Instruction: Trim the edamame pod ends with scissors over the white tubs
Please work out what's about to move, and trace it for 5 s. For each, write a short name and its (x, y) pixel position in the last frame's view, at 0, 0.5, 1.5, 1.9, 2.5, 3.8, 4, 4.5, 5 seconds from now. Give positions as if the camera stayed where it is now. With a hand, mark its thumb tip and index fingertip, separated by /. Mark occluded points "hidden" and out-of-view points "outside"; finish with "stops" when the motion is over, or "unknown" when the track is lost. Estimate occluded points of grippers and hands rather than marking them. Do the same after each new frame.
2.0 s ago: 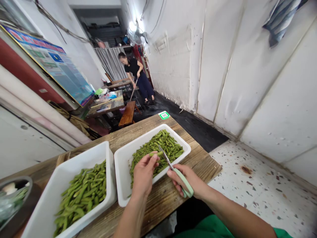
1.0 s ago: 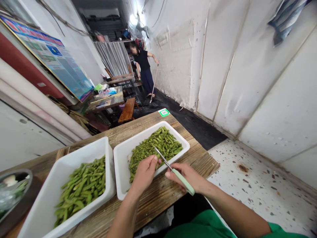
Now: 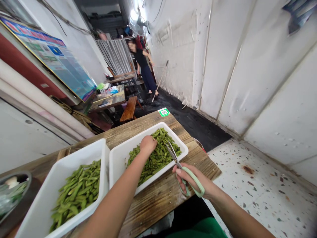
scissors with pale green handles: (181, 168) (177, 175) (159, 184) (160, 183) (163, 184) (167, 178) (170, 173) (180, 173) (165, 186)
green edamame pod: hidden (148, 144) (136, 167) (140, 168) (133, 164) hidden hidden hidden hidden
left hand: (157, 143)/(156, 145) (147, 143)/(145, 144) (142, 166)/(144, 163) (147, 169)/(143, 180) (141, 163)/(144, 159) (99, 173)/(98, 170) (136, 153)/(140, 151) (150, 150)/(153, 147) (144, 168)/(144, 164)
right hand: (177, 172)/(176, 176) (171, 179)/(169, 180) (148, 191)/(154, 190) (151, 195)/(156, 191) (155, 188)/(159, 192) (163, 180)/(161, 186) (168, 177)/(165, 182) (176, 177)/(173, 180) (157, 195)/(161, 195)

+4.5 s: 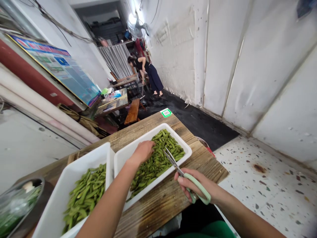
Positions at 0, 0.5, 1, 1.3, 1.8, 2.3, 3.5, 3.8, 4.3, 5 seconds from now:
scissors with pale green handles: (183, 175) (168, 188) (161, 191) (162, 191) (166, 189) (165, 191) (185, 174) (176, 183) (170, 187) (168, 186)
green edamame pod: hidden (143, 167) (143, 172) (143, 174) (140, 168) (144, 170) hidden hidden hidden hidden
left hand: (153, 150)/(156, 148) (147, 170)/(147, 165) (145, 174)/(149, 174) (146, 175)/(150, 179) (144, 170)/(145, 167) (148, 170)/(146, 170) (161, 147)/(163, 150) (155, 167)/(158, 171) (148, 169)/(150, 167) (150, 170)/(151, 166)
right hand: (179, 178)/(176, 181) (160, 197)/(164, 196) (153, 202)/(159, 198) (154, 204)/(161, 199) (156, 196)/(164, 198) (155, 195)/(163, 201) (178, 178)/(178, 177) (168, 188)/(171, 190) (162, 191)/(166, 195) (158, 189)/(163, 193)

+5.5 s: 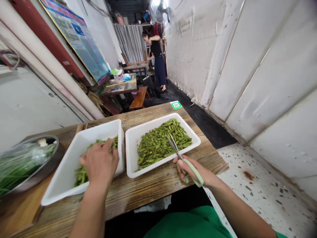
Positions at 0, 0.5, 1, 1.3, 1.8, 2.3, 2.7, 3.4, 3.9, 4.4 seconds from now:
scissors with pale green handles: (183, 160) (182, 165) (174, 167) (172, 166) (173, 166) (169, 166) (172, 164) (181, 164) (177, 167) (173, 166)
green edamame pod: hidden hidden (157, 155) (156, 156) (145, 149) (154, 149) hidden hidden hidden hidden
left hand: (118, 147)/(117, 140) (154, 153)/(156, 154) (159, 151)/(161, 152) (159, 151)/(160, 155) (150, 146)/(149, 146) (154, 149)/(152, 150) (126, 149)/(124, 145) (160, 156)/(160, 157) (160, 150)/(159, 151) (160, 151)/(159, 149)
right hand: (178, 161)/(177, 166) (176, 166)/(174, 168) (168, 170)/(168, 171) (165, 172)/(168, 172) (167, 166)/(166, 172) (162, 166)/(163, 172) (168, 164)/(167, 170) (177, 166)/(174, 168) (170, 169)/(170, 171) (167, 168)/(170, 172)

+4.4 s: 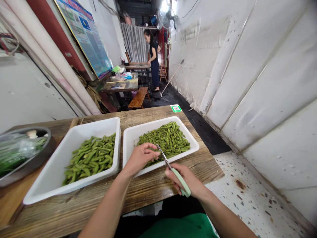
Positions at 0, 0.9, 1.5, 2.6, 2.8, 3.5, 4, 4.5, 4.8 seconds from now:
green edamame pod: hidden hidden hidden (155, 150) (157, 153) (158, 151) (152, 144) (143, 148) (148, 148)
left hand: (160, 153)/(158, 151) (159, 148)/(154, 149) (148, 146)/(152, 145) (157, 153)/(156, 158) (157, 155)/(156, 160) (160, 154)/(158, 158) (153, 147)/(153, 146) (148, 144)/(145, 147) (153, 147)/(151, 147)

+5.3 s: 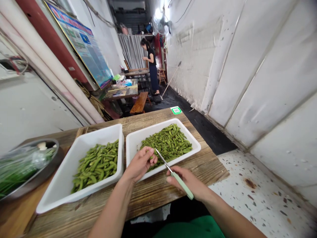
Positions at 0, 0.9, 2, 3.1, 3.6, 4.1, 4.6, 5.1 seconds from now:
scissors with pale green handles: (173, 174) (177, 169) (177, 174) (181, 169) stops
green edamame pod: (153, 155) (112, 146) hidden hidden hidden hidden hidden hidden
left hand: (155, 150)/(153, 153) (121, 147)/(118, 146) (156, 155)/(153, 153) (151, 150)/(152, 151) (162, 155)/(162, 156) (161, 154)/(161, 155) (159, 152)/(157, 153) (142, 149)/(139, 146)
right hand: (166, 183)/(168, 179) (172, 171)/(171, 175) (172, 177)/(171, 178) (175, 172)/(173, 171) (172, 176)/(172, 175) (170, 175)/(174, 177) (171, 171)/(169, 176) (173, 170)/(173, 175)

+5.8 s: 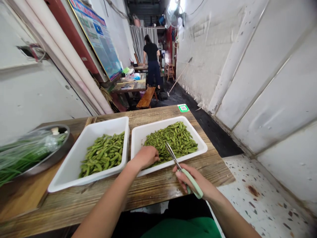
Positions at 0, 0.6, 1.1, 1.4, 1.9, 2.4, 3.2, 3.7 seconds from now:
green edamame pod: hidden hidden (159, 146) (161, 151) (163, 152) (163, 150) (166, 151) hidden
left hand: (158, 159)/(157, 161) (156, 156)/(155, 157) (160, 149)/(161, 145) (164, 152)/(164, 149) (166, 155)/(166, 153) (165, 152)/(163, 150) (167, 152)/(162, 154) unknown

